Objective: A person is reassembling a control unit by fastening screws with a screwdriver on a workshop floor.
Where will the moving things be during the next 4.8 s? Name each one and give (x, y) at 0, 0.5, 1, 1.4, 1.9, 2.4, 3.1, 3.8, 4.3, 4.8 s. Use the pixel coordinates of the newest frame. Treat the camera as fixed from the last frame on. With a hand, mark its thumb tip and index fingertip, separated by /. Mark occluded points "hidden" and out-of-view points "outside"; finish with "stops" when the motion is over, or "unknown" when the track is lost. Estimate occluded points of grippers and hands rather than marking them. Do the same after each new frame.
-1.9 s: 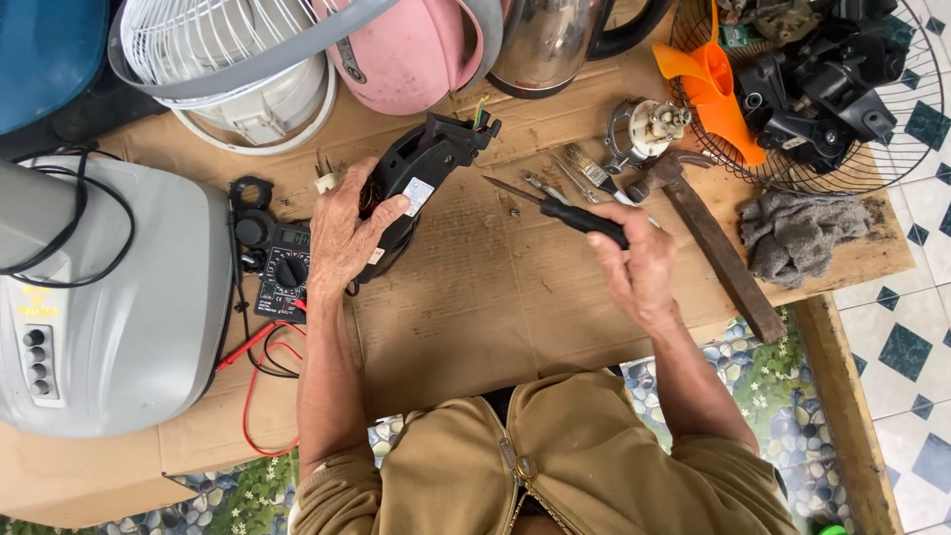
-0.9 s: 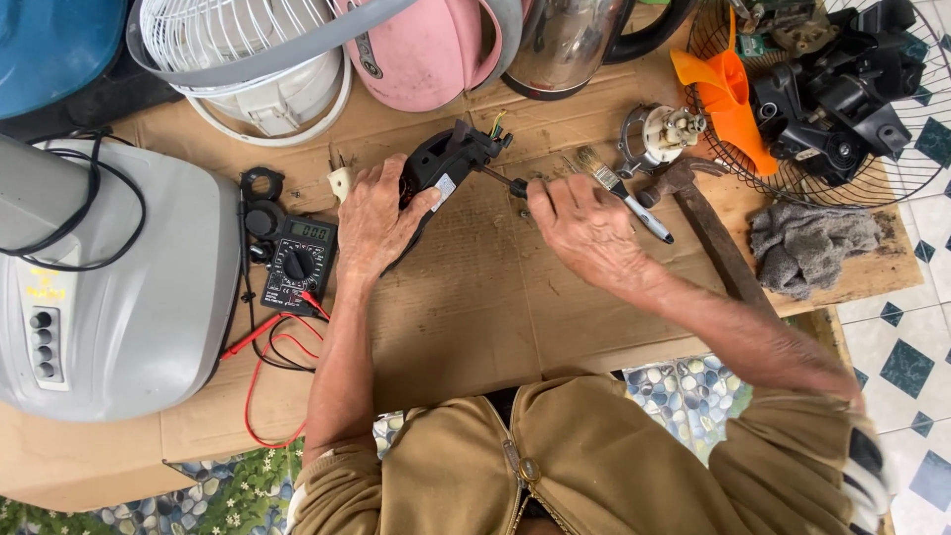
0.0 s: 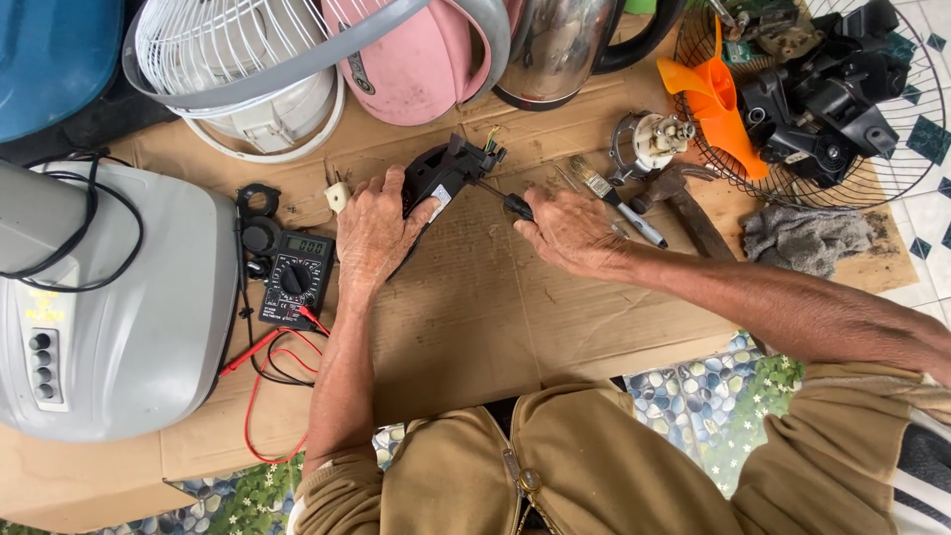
black plastic fan neck housing: (432, 186) (430, 186) (425, 187) (423, 188) (413, 198) (415, 195) (416, 194) (420, 189) (428, 175) (417, 188)
black-handled screwdriver: (516, 205) (512, 204) (515, 179) (493, 161) (499, 164) (501, 197) (482, 125) (496, 208) (434, 221) (481, 225)
left hand: (432, 202)/(397, 176) (432, 200)/(395, 174) (426, 200)/(391, 181) (421, 194)/(384, 188) (416, 190)/(388, 187) (417, 190)/(391, 188) (415, 196)/(383, 197) (419, 191)/(386, 177) (413, 197)/(382, 171) (422, 197)/(382, 176)
right hand: (520, 227)/(534, 216) (511, 214)/(518, 221) (542, 176)/(542, 169) (527, 144)/(530, 142) (529, 158)/(525, 146) (518, 216)/(526, 209) (516, 108)/(497, 101) (487, 220)/(494, 236) (435, 194)/(413, 211) (477, 232)/(480, 245)

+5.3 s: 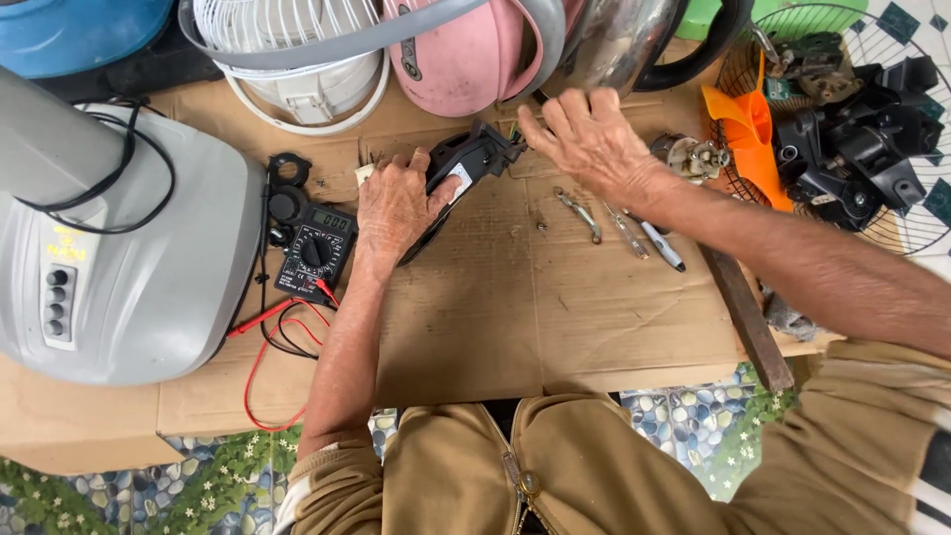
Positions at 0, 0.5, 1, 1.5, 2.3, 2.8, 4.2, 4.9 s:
black-handled screwdriver: (526, 138) (530, 191) (519, 206) (508, 214) (539, 181) (528, 192) (513, 163) (520, 195)
right hand: (574, 117)/(522, 96) (563, 199)/(559, 181) (513, 234)/(521, 229) (490, 234)/(494, 227) (559, 180)/(549, 157) (531, 207)/(543, 195) (537, 173)/(536, 166) (526, 197)/(522, 201)

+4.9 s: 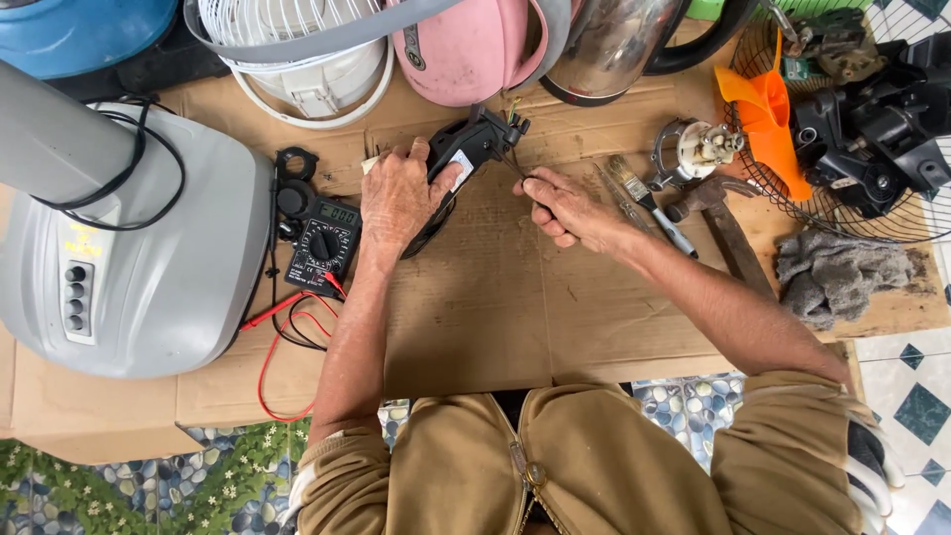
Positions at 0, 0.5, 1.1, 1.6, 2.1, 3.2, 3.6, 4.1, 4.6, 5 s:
black-handled screwdriver: (525, 178) (536, 163) (526, 151) (519, 162) (517, 184) (574, 220) (669, 238) (662, 224) (660, 214) (552, 170)
left hand: (455, 165)/(420, 146) (456, 165)/(420, 144) (458, 167)/(422, 144) (460, 166)/(423, 141) (459, 166)/(421, 140) (460, 174)/(420, 143) (453, 208)/(431, 130) (429, 228)/(392, 168) (436, 211)/(388, 159) (436, 218)/(386, 163)
right hand: (530, 180)/(527, 185) (546, 164)/(549, 152) (543, 160)/(543, 140) (542, 189)/(539, 161) (512, 201)/(530, 188) (573, 235)/(570, 219) (654, 248)/(670, 221) (655, 242)/(689, 208) (644, 226)/(665, 206) (552, 176)/(549, 160)

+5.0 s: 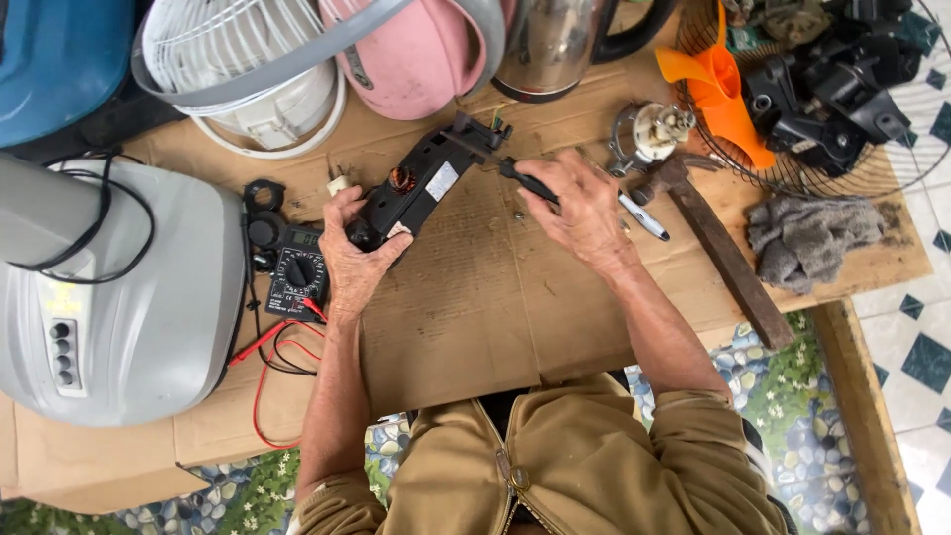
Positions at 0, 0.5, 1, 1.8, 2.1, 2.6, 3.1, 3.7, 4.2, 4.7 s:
black plastic fan neck housing: (425, 180) (420, 181) (420, 182) (419, 182) (415, 182) (414, 189) (445, 198) (467, 187) (420, 193) (64, 300)
black-handled screwdriver: (522, 177) (542, 171) (532, 177) (513, 173) (502, 192) (532, 186) (557, 185) (554, 189) (567, 173) (542, 179)
black power cord with white plug: (339, 186) (339, 186) (339, 186) (339, 186) (339, 186) (339, 186) (339, 186) (339, 186) (339, 186) (347, 271)
left hand: (415, 237)/(359, 190) (410, 236)/(351, 197) (409, 234)/(357, 196) (412, 241)/(356, 194) (411, 238)/(354, 195) (409, 240)/(354, 192) (443, 266)/(404, 195) (458, 237)/(433, 174) (414, 257)/(353, 193) (166, 274)/(32, 261)
right hand: (523, 183)/(516, 168) (540, 184)/(538, 165) (538, 188)/(530, 173) (532, 181)/(530, 177) (509, 208)/(518, 189) (533, 200)/(535, 181) (553, 200)/(552, 180) (562, 196)/(558, 179) (579, 186)/(579, 165) (552, 191)/(551, 173)

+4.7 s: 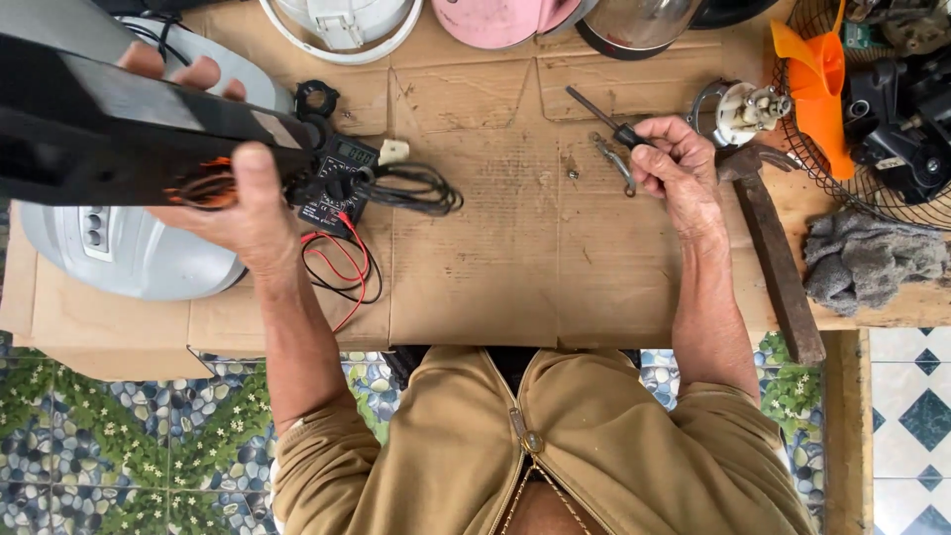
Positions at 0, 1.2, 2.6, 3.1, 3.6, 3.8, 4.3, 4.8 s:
black plastic fan neck housing: (134, 134) hidden (553, 104) (534, 112) stops
black-handled screwdriver: (626, 135) hidden (632, 133) (660, 148) (640, 137) (638, 136) (623, 142) (644, 146)
black power cord with white plug: (407, 184) hidden (401, 86) stops
right hand: (632, 151)/(636, 131) (453, 116)/(466, 50) (638, 148)/(637, 133) (660, 169)/(664, 140) (649, 154)/(647, 128) (638, 150)/(639, 131) (617, 151)/(642, 133) (631, 170)/(645, 153)

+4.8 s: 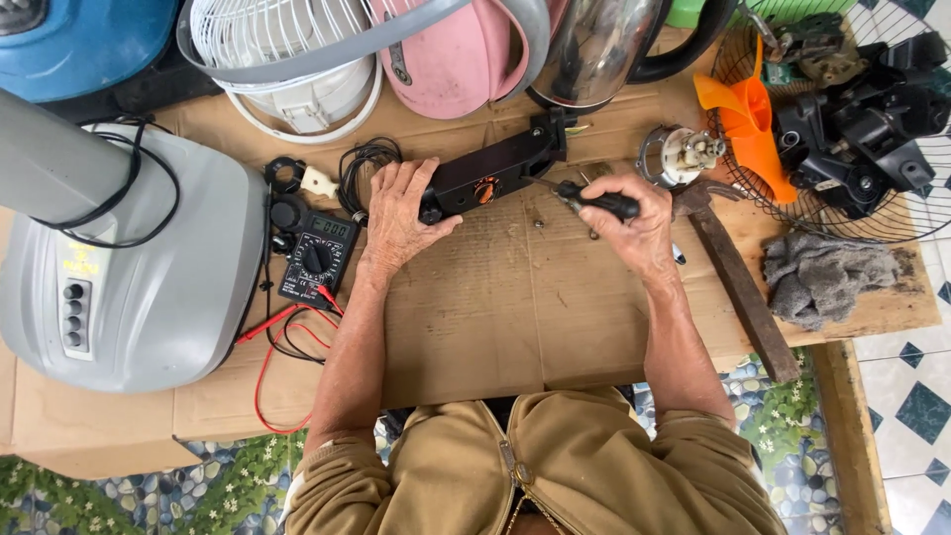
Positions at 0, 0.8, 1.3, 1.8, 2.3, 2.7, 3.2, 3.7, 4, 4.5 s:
black-handled screwdriver: (582, 193) (588, 210) (602, 152) (609, 150) (623, 147) (599, 152) (579, 161) (581, 152) (591, 164) (605, 163)
left hand: (454, 222)/(436, 162) (454, 222)/(437, 160) (462, 222)/(439, 160) (463, 219)/(435, 162) (450, 201)/(427, 155) (457, 223)/(442, 167) (454, 217)/(443, 162) stops
right hand: (575, 215)/(584, 199) (596, 172)/(597, 182) (638, 149)/(646, 146) (642, 146)/(649, 145) (668, 139)/(675, 135) (608, 174)/(622, 159) (597, 176)/(601, 152) (591, 176)/(600, 153) (596, 182)/(604, 159) (608, 177)/(615, 169)

